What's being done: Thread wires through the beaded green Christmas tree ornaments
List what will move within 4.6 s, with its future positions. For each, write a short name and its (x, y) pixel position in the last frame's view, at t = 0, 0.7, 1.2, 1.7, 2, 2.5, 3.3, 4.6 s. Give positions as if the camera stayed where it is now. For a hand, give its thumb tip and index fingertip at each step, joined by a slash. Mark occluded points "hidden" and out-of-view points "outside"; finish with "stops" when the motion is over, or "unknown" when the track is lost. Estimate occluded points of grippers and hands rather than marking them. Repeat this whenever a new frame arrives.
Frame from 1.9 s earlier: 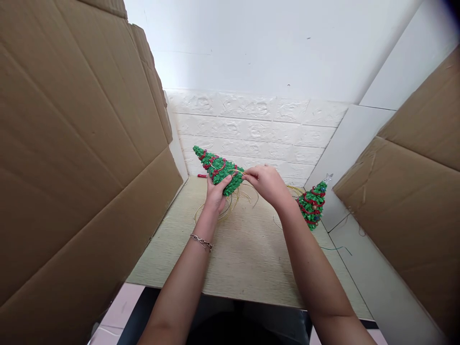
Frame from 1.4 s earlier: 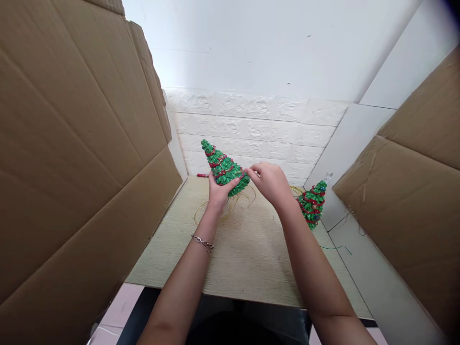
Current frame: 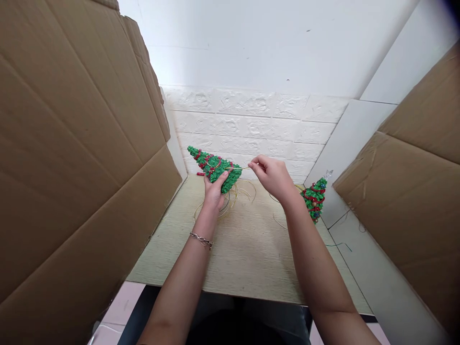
green beaded Christmas tree ornament: (218, 168) (224, 168) (226, 168) (227, 168) (226, 167) (221, 167) (231, 168) (246, 167)
thin yellow wire: (242, 168) (246, 169) (245, 171) (242, 170) (241, 172) (237, 178) (236, 175) hidden
left hand: (229, 171)/(216, 166) (238, 177)/(217, 166) (241, 178)/(220, 165) (244, 180)/(221, 165) (243, 179)/(221, 165) (236, 176)/(216, 166) (245, 183)/(229, 166) (238, 176)/(236, 165)
right hand: (250, 164)/(249, 169) (253, 162)/(253, 167) (249, 166)/(248, 170) (243, 167)/(243, 172) (242, 172)/(240, 172) (241, 182)/(242, 180) (237, 172)/(237, 173) (265, 162)/(250, 165)

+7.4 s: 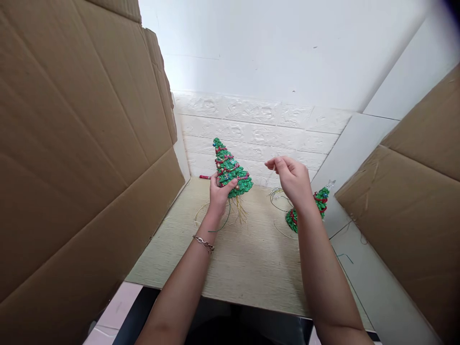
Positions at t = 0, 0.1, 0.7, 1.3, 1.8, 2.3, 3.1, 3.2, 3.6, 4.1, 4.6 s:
thin yellow wire: (271, 174) (283, 149) (257, 162) (256, 155) (256, 156) (253, 160) (252, 161) (251, 161) (248, 164) (248, 162) (246, 167)
right hand: (272, 159)/(267, 165) (271, 161)/(270, 164) (270, 160)/(269, 165) (273, 159)/(268, 161) (273, 159)/(267, 161) (267, 162)/(262, 165) (265, 164)/(260, 166) (264, 165)/(259, 166) (261, 167)/(257, 169) (261, 167)/(256, 168) (255, 169)/(252, 172)

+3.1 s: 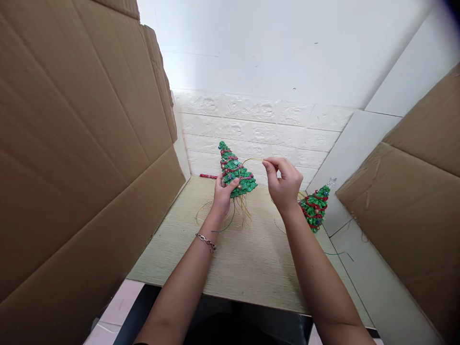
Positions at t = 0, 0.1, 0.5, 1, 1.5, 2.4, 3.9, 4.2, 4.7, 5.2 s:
thin yellow wire: (252, 159) (251, 159) (249, 162) (248, 160) (246, 165) (249, 176) (246, 176) (247, 177) (243, 174) hidden
right hand: (265, 162)/(261, 164) (265, 163)/(260, 164) (261, 165)/(257, 168) (262, 165)/(257, 166) (256, 168)/(252, 171) (255, 174)/(254, 178) (251, 179)/(247, 175) (254, 178)/(251, 182) (246, 176)/(243, 174) (245, 170)/(248, 156)

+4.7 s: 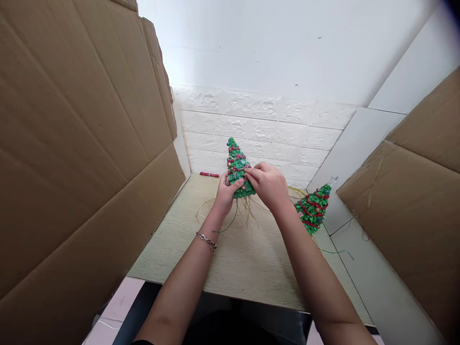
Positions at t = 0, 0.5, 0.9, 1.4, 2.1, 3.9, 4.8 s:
green beaded Christmas tree ornament: (239, 170) (236, 170) (246, 168) (246, 173) (251, 172) (216, 164) (218, 165)
left hand: (244, 179)/(236, 171) (234, 173)/(235, 170) (235, 171)/(239, 167) (238, 175)/(236, 172) (224, 167)/(242, 169) (214, 164)/(214, 161) (204, 163)/(216, 162)
right hand: (247, 174)/(244, 172) (246, 167)/(249, 154) (278, 159)/(260, 158) (276, 165)/(256, 167) (283, 164)/(263, 166) (361, 193)/(308, 222) (219, 190)/(221, 191)

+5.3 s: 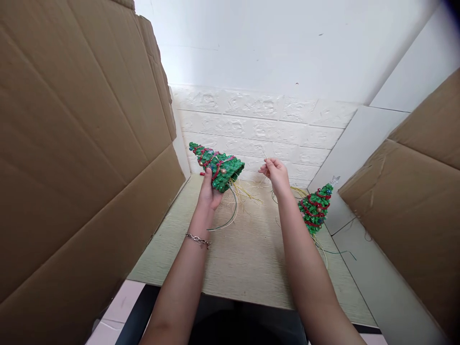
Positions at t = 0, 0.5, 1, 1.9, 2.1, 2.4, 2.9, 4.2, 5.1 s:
thin pale yellow wire: (261, 182) (259, 185) (262, 186) (268, 176) (250, 137) (246, 157) (246, 156) (251, 160) (248, 155)
left hand: (209, 164)/(218, 162) (220, 168)/(219, 165) stops
right hand: (265, 159)/(263, 162) (252, 165)/(250, 167) (259, 167)/(256, 169) (288, 146)/(281, 152) (275, 158)/(275, 152) (271, 159)/(271, 161) (270, 160)/(267, 160) (278, 163)/(273, 164) (270, 159)/(265, 162)

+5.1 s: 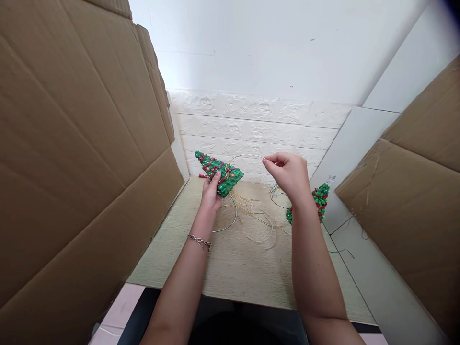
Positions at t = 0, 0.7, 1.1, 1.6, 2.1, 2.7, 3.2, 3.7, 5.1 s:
thin pale yellow wire: (245, 157) (246, 160) (247, 164) (249, 166) (247, 161) (249, 159) (248, 160) (251, 166) (248, 183)
right hand: (266, 161)/(261, 163) (270, 162)/(264, 164) (274, 167)/(267, 169) (275, 169)/(270, 172) (271, 164)/(264, 166) (273, 163)/(267, 165) (272, 163)/(266, 167) (279, 171)/(271, 175) (268, 185)/(263, 195)

